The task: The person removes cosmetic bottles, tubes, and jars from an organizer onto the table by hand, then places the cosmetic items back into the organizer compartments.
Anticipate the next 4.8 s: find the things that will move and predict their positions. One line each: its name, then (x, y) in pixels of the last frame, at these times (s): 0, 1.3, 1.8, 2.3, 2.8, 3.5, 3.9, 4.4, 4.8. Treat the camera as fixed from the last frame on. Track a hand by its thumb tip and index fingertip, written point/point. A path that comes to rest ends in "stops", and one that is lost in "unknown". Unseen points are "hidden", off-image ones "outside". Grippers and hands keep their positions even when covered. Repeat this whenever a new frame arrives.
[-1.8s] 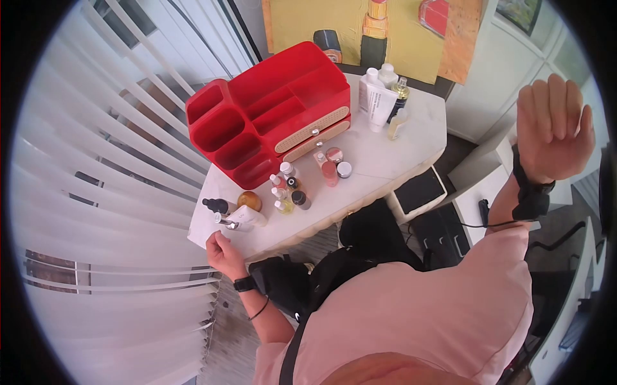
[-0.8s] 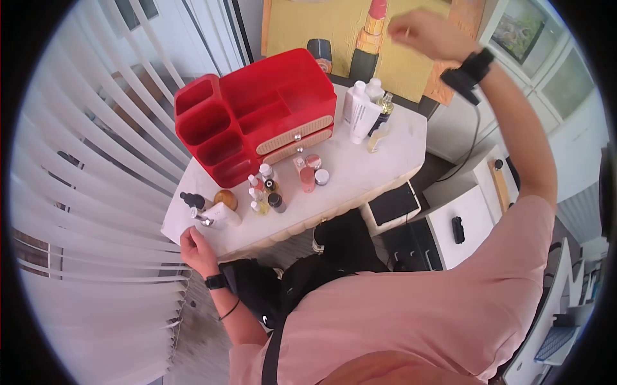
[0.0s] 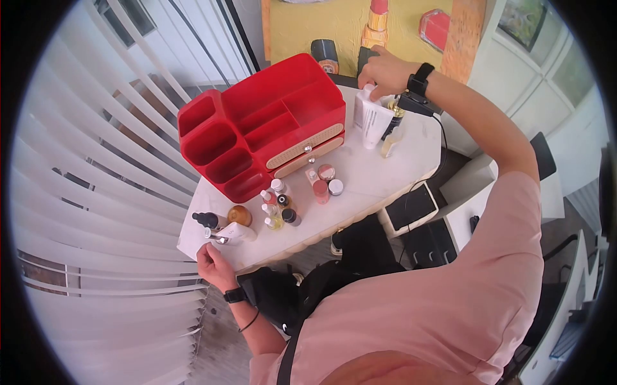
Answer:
white bottle with black text: (363, 104) (232, 66) (230, 90) stops
large white squeeze tube: (376, 124) (376, 124) (376, 124) (376, 124) (376, 124) (376, 124) (374, 126) (371, 30) (260, 63)
right hand: (376, 97)/(367, 90) (235, 33)/(242, 19) (219, 67)/(224, 55) (218, 76)/(226, 65) (238, 57)/(243, 38) (390, 100)/(397, 92) (379, 114)/(383, 102) (383, 1)/(399, 5) (249, 32)/(261, 27)

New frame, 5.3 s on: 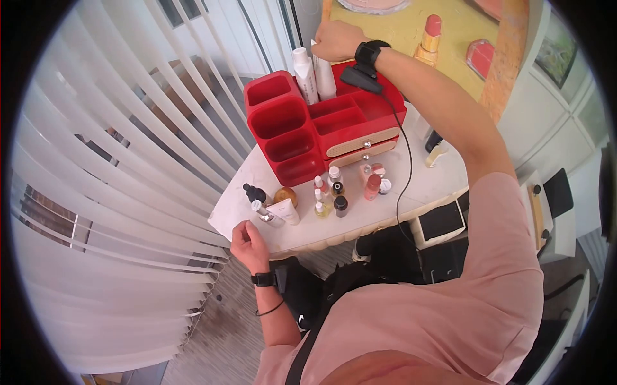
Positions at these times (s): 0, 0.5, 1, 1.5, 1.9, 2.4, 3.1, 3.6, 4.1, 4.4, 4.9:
white rectangular bottle with green label: (422, 127) (422, 127) (422, 127) (436, 122) (428, 113) (409, 37) (345, 74) (343, 67) stops
right hand: (321, 46)/(331, 48) (387, 32)/(399, 38) (449, 103)/(455, 98) (430, 113)/(442, 106) (431, 104)/(436, 94) (419, 19)/(427, 9) (332, 55)/(349, 50) (368, 35)/(389, 40) (462, 119)/(468, 115) (445, 129)/(455, 125) (442, 132)/(452, 129)

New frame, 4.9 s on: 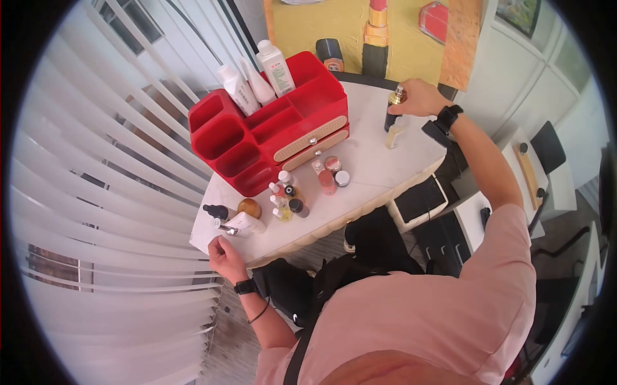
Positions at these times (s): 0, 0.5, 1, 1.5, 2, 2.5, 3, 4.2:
dark bottle with gold top: (393, 109) (377, 33) (295, 46) (296, 59) (297, 59) (295, 50) stops
small clear flat bottle: (395, 134) (395, 134) (395, 134) (395, 134) (395, 134) (395, 134) (395, 134) (335, 54)
right hand: (394, 109)/(407, 103) (374, 26)/(401, 26) (288, 42)/(311, 31) (291, 54)/(305, 44) (294, 56)/(311, 42) (418, 89)/(417, 79) (408, 135)/(396, 108) (347, 62)/(338, 41)

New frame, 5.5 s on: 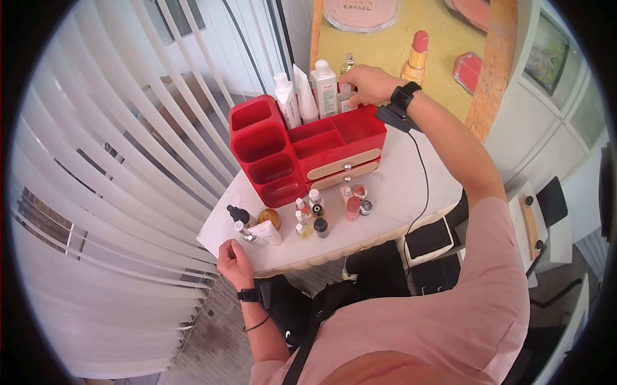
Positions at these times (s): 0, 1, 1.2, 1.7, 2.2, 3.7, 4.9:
right hand: (354, 105)/(344, 91) (355, 93)/(349, 79) (371, 98)/(369, 86) (405, 177)/(407, 181) (409, 191)/(419, 207) (402, 197)/(413, 211) (372, 211)/(378, 202)

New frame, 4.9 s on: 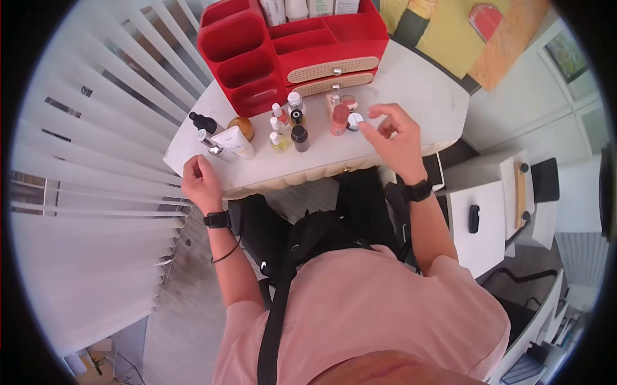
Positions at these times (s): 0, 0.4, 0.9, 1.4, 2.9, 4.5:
coral pink bottle: (339, 119) (340, 118) (381, 62) (341, 13) (330, 14) (330, 14)
beige foundation bottle with silver pump: (334, 100) (334, 100) (334, 100) (334, 100) (334, 105) (342, 76)
right hand: (363, 123)/(371, 115) (335, 123)/(344, 107) (396, 53)/(402, 51) (339, 7)/(349, 9) (345, 108)/(338, 85) (347, 88)/(342, 57)

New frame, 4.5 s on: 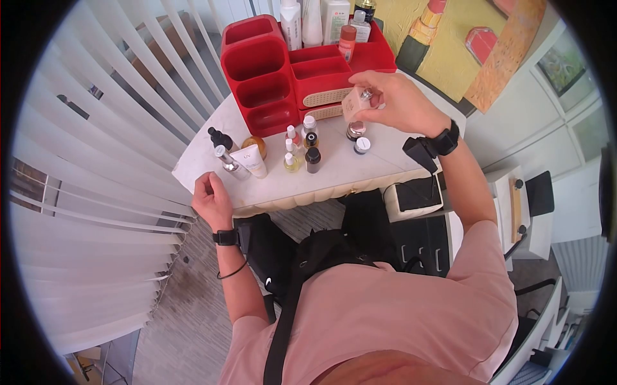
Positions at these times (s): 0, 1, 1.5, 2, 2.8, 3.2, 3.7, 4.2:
right hand: (361, 114)/(357, 84) (367, 102)/(364, 76) (366, 104)/(363, 78) (365, 107)/(363, 80) stops

